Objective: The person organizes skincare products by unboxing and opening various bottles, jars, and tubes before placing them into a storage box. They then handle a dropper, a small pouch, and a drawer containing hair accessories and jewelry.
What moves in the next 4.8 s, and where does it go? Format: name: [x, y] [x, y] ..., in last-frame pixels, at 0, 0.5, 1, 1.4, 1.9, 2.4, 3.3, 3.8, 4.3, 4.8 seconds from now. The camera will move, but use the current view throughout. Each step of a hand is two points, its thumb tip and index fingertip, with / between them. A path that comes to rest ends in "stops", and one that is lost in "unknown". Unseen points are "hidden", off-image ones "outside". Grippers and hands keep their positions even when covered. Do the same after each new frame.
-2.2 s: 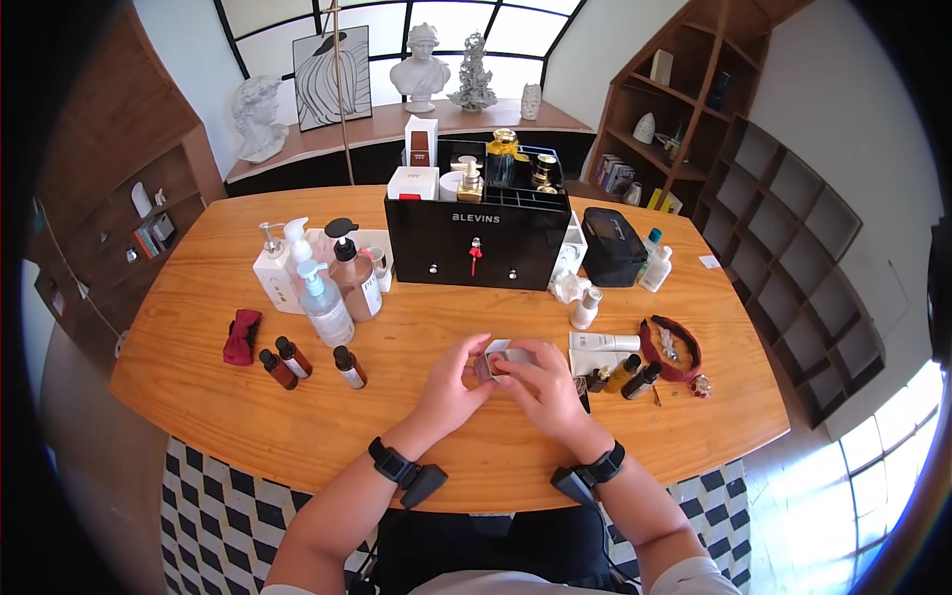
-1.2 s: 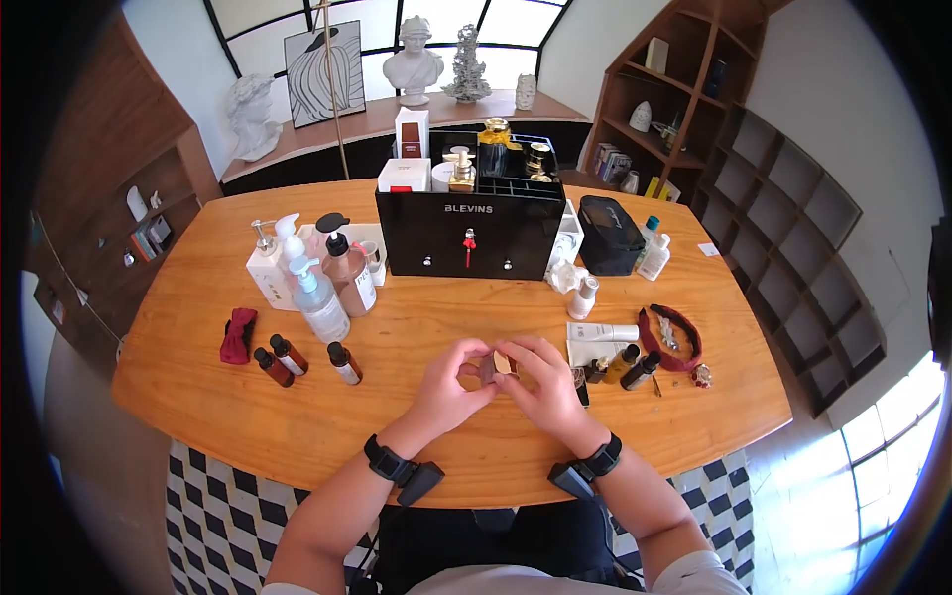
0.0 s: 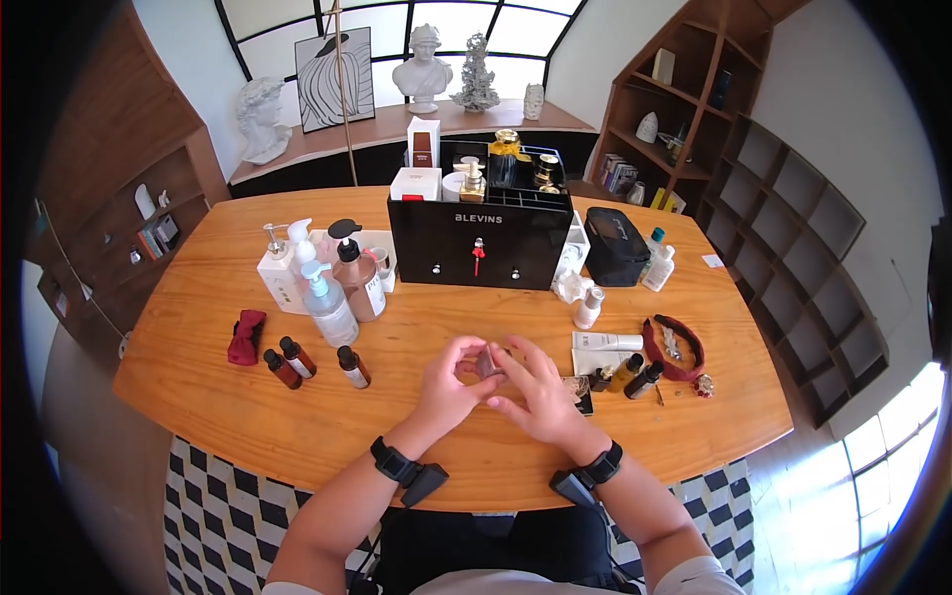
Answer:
small metallic jar lid: [491, 360] [501, 338] hidden hidden hidden hidden hidden hidden hidden hidden
small white bottle with silver cap: [589, 308] [589, 308] [589, 308] [589, 308] [589, 308] [589, 308] [586, 260] [501, 168] stops
left hand: [498, 377]/[484, 343] [504, 384]/[489, 346] [491, 375]/[483, 347] [495, 376]/[492, 352] [493, 374]/[491, 353] [485, 371]/[484, 350] [487, 369]/[485, 348] stops
right hand: [492, 399]/[498, 351] [500, 351]/[519, 345] [527, 178]/[522, 165] [514, 178]/[518, 179] [614, 234]/[604, 212] [612, 300]/[602, 281] [596, 238]/[603, 241] [508, 154]/[511, 148] [506, 165]/[508, 158] [650, 291]/[656, 287]

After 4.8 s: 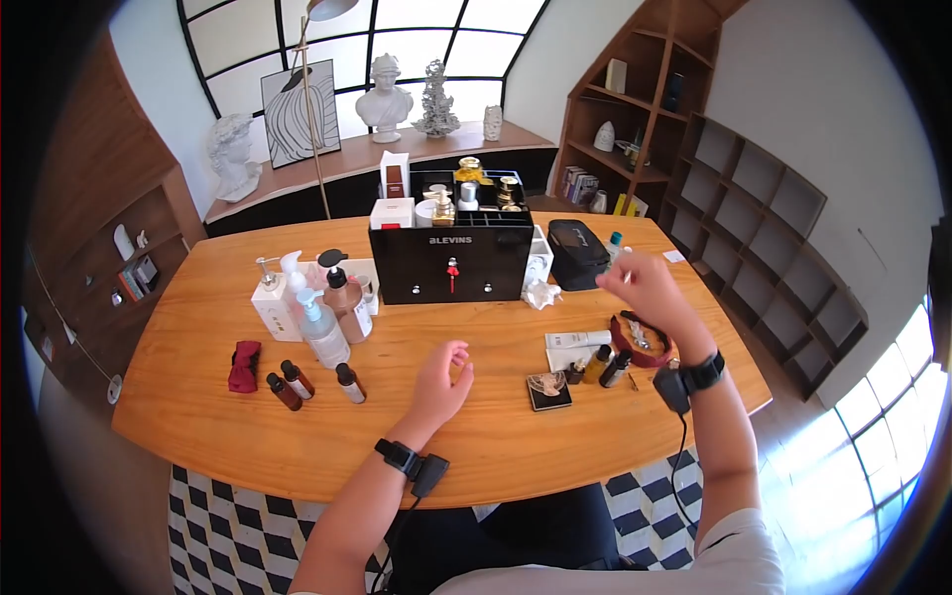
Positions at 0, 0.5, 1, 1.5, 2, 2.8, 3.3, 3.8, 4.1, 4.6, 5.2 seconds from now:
small dark square dropper bottle: [574, 375] [574, 375] [572, 375] [471, 361] [472, 372] [471, 367] [475, 372] stops
gold dropper cap: [579, 364] [579, 364] [537, 359] [489, 351] [490, 362] [488, 359] [488, 359] [492, 359] [492, 360] [491, 359] [506, 343]
left hand: [468, 366]/[464, 348] [469, 368]/[464, 349] [468, 368]/[463, 349] [468, 361]/[472, 355] [467, 362]/[471, 369] [473, 363]/[474, 355] [485, 380]/[479, 361] stops
right hand: [605, 285]/[610, 281] [604, 379]/[610, 344] [583, 375]/[583, 360] [485, 357]/[491, 353] [487, 367]/[491, 356] [495, 360]/[495, 353] [495, 356]/[499, 350] [494, 358]/[500, 351] [497, 357]/[497, 351] [497, 354]/[498, 349] [513, 339]/[514, 336]

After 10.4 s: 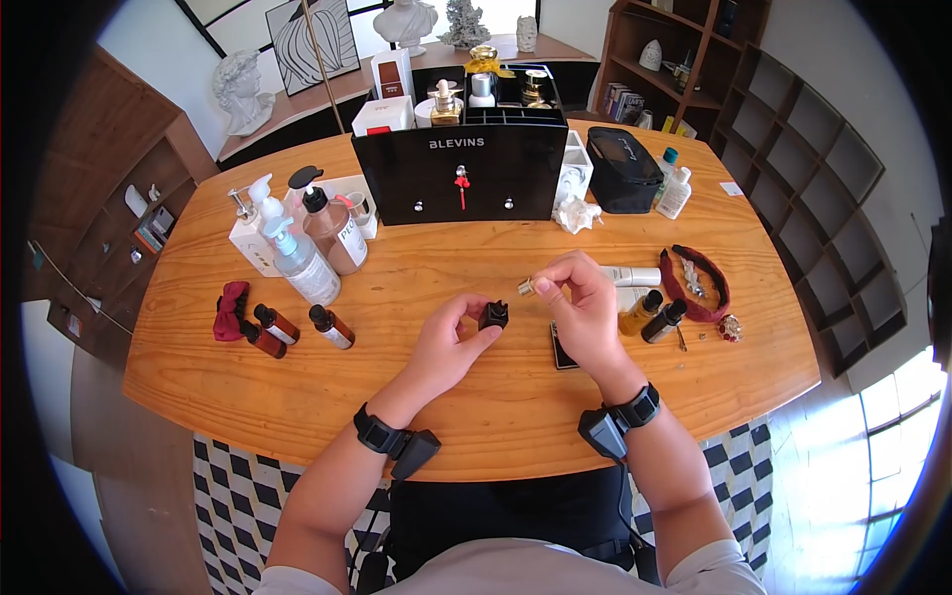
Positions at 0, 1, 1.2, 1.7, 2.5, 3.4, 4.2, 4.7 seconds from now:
gold dropper cap: [527, 287] [526, 289] [527, 288] [526, 287] [521, 286] [513, 290] [503, 300] [504, 297]
right hand: [536, 282]/[540, 283] [537, 284]/[542, 285] [537, 285]/[542, 286] [537, 283]/[541, 285] [530, 286]/[537, 282] [523, 292]/[531, 286] [511, 300]/[518, 291] [512, 299]/[518, 290]

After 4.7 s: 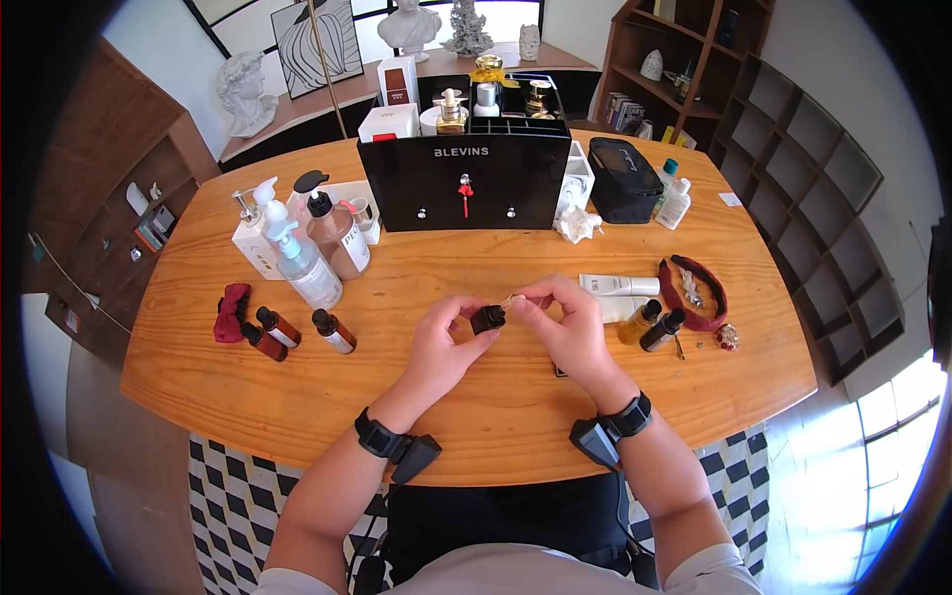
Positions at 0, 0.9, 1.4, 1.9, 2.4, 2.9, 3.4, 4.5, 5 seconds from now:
left hand: [494, 335]/[482, 309] [495, 336]/[486, 308] [492, 329]/[491, 304] [492, 331]/[492, 304] [492, 330]/[495, 306] [496, 333]/[494, 301] [490, 322]/[494, 299] [458, 295]/[472, 296] [463, 296]/[473, 297]
right hand: [515, 306]/[521, 298] [516, 304]/[516, 296] [520, 304]/[521, 300] [519, 300]/[524, 294] [514, 316]/[517, 304] [513, 321]/[512, 305] [515, 309]/[512, 297] [521, 83]/[522, 85] [527, 68]/[530, 65]

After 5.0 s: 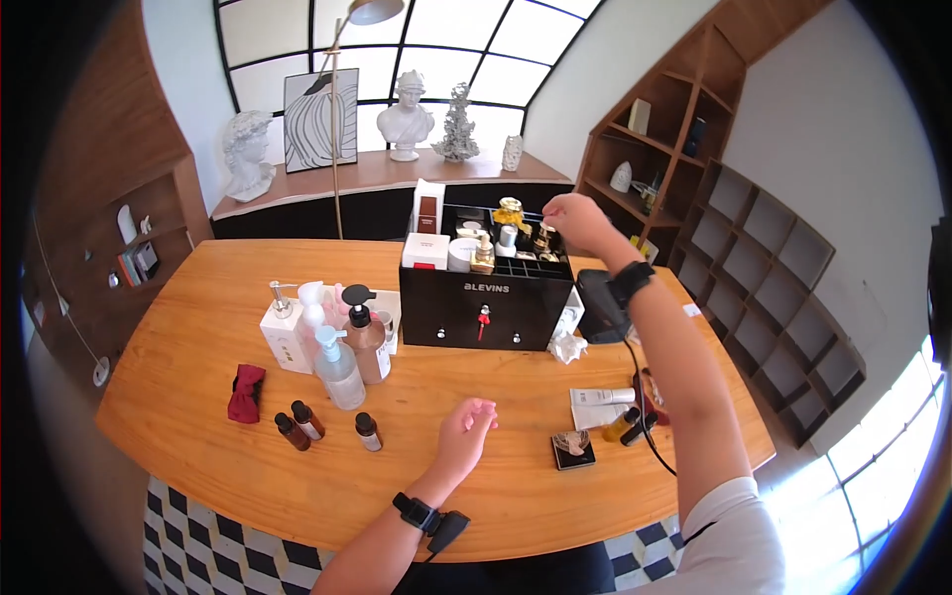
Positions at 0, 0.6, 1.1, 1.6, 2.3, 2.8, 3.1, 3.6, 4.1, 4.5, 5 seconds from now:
black mesh pouch: [598, 306] [598, 306] [598, 306] [598, 306] [598, 306] [598, 306] [598, 306] [601, 306] [633, 297] [524, 433] [514, 438]
left hand: [490, 408]/[495, 408] [493, 413]/[494, 415] [497, 423]/[499, 425] [504, 420]/[504, 420] [504, 423]/[504, 423] [499, 421]/[501, 420] [502, 422]/[504, 422] [503, 422]/[506, 423] [503, 422]/[505, 422] [449, 393]/[473, 378] [477, 421]/[498, 385]
right hand: [548, 221]/[548, 216] [691, 374]/[697, 397] [684, 400]/[682, 418] [677, 401]/[676, 419] [673, 404]/[672, 417] [676, 402]/[677, 419] [671, 402]/[670, 418] [628, 338]/[626, 314] [667, 289]/[666, 295] [605, 413]/[607, 421] [593, 411]/[576, 392]

